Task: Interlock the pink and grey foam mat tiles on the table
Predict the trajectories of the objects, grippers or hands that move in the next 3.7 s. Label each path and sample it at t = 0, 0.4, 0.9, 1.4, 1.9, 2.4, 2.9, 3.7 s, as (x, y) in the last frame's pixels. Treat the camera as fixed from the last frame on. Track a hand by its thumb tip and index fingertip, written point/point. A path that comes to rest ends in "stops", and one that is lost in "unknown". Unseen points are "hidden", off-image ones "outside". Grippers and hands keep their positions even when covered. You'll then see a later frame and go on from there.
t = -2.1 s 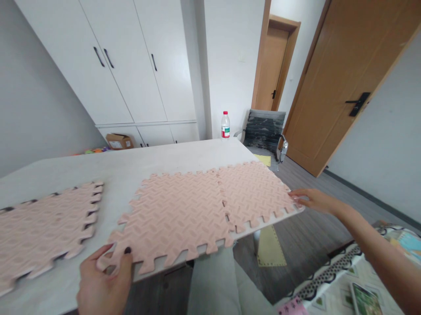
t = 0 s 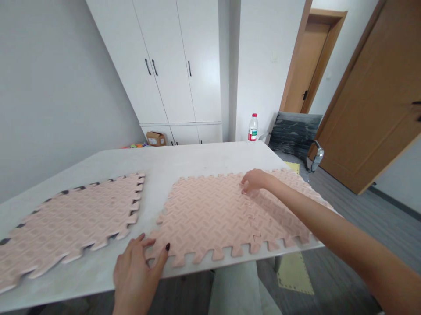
left hand: (165, 246)/(152, 241) (190, 235)/(183, 225) (259, 244)/(260, 227) (259, 234)/(259, 217) (260, 235)/(260, 219) (265, 236)/(261, 218) (264, 235)/(258, 216) (283, 268)/(263, 224)
right hand: (243, 193)/(243, 184) (243, 193)/(245, 187) (244, 192)/(243, 183) (241, 180)/(239, 174) (244, 178)/(238, 175) (240, 182)/(238, 176) (243, 194)/(243, 176) (244, 206)/(244, 187)

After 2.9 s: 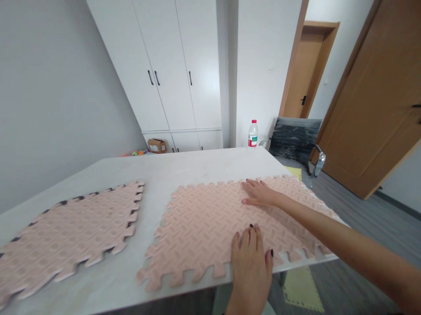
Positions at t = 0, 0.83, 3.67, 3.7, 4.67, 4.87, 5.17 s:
pink foam mat tile: (82, 228) (82, 228) (224, 172) (224, 172) (250, 155) (252, 163) (254, 164)
left hand: (268, 249)/(260, 227) (289, 287)/(266, 236) (205, 180)/(205, 177) (205, 181)/(205, 178) (235, 163)/(233, 160) (239, 163)/(237, 163) (241, 169)/(236, 167)
right hand: (244, 203)/(244, 184) (246, 216)/(245, 196) (403, 297)/(391, 281) (403, 297)/(391, 281) (323, 225)/(321, 210) stops

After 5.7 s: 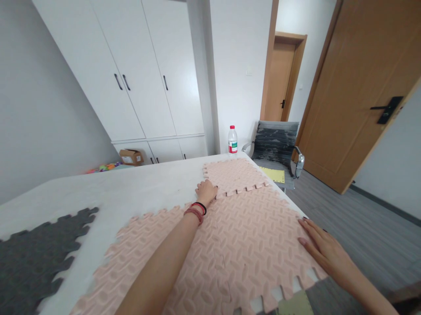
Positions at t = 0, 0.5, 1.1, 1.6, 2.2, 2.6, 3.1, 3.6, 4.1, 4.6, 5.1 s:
grey foam mat tile: (35, 262) (35, 262) (35, 262) (35, 262) (35, 262) (35, 262) (35, 262) (35, 262) outside (155, 186) (166, 198)
left hand: (215, 187)/(210, 184) (216, 187)/(218, 184) (230, 191)/(221, 181) (230, 191)/(220, 179) (231, 192)/(219, 177) (229, 191)/(218, 176) (197, 181)/(191, 179) (41, 304)/outside (10, 310)/outside (76, 215)/(73, 214) (113, 212)/(113, 209)
right hand: (303, 241)/(300, 221) (301, 234)/(298, 220) (255, 181)/(254, 175) (243, 189)/(253, 175) (239, 179)/(251, 172) (241, 173)/(247, 168) (256, 184)/(254, 176) (270, 193)/(267, 188) stops

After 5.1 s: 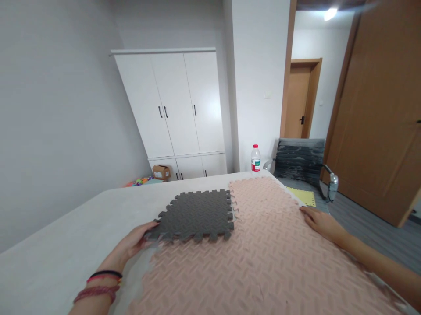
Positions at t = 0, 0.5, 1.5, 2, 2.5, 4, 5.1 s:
grey foam mat tile: (197, 214) (204, 202) (204, 205) (207, 205) (209, 203) (207, 203) (202, 204)
left hand: (159, 223)/(159, 220) (172, 213)/(170, 205) (176, 214)/(173, 209) (176, 216)/(173, 212) (177, 225)/(181, 217) (181, 230)/(188, 223) (188, 233)/(195, 225)
right hand: (305, 216)/(300, 210) (304, 216)/(300, 211) (305, 216)/(300, 210) (305, 216)/(301, 211) (304, 217)/(300, 211) (211, 236)/(215, 220) (227, 212)/(225, 204)

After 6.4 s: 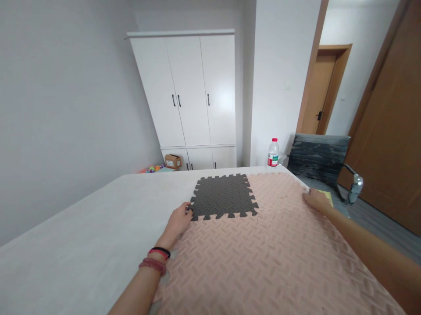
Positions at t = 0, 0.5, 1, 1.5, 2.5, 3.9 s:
left hand: (189, 210)/(192, 204) (189, 211)/(192, 203) (239, 183)/(240, 179) (249, 184)/(246, 180) (253, 190)/(245, 180) (196, 229)/(193, 212)
right hand: (305, 193)/(308, 191) (304, 194)/(304, 190) (304, 193)/(303, 188) (304, 192)/(303, 188) (304, 192)/(303, 188) (304, 199)/(296, 193)

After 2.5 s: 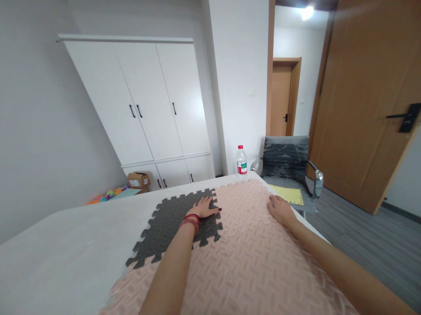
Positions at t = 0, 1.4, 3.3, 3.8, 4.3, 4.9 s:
pink foam mat tile: (277, 264) (277, 264) (277, 264) (278, 284) outside outside
pink foam mat tile: (244, 201) (244, 201) (244, 201) (244, 201) (242, 191) (211, 181)
left hand: (218, 209)/(212, 197) (133, 289)/(135, 260) (133, 313)/(146, 272) outside/(146, 280) stops
right hand: (269, 202)/(270, 197) (267, 213)/(260, 206) unknown

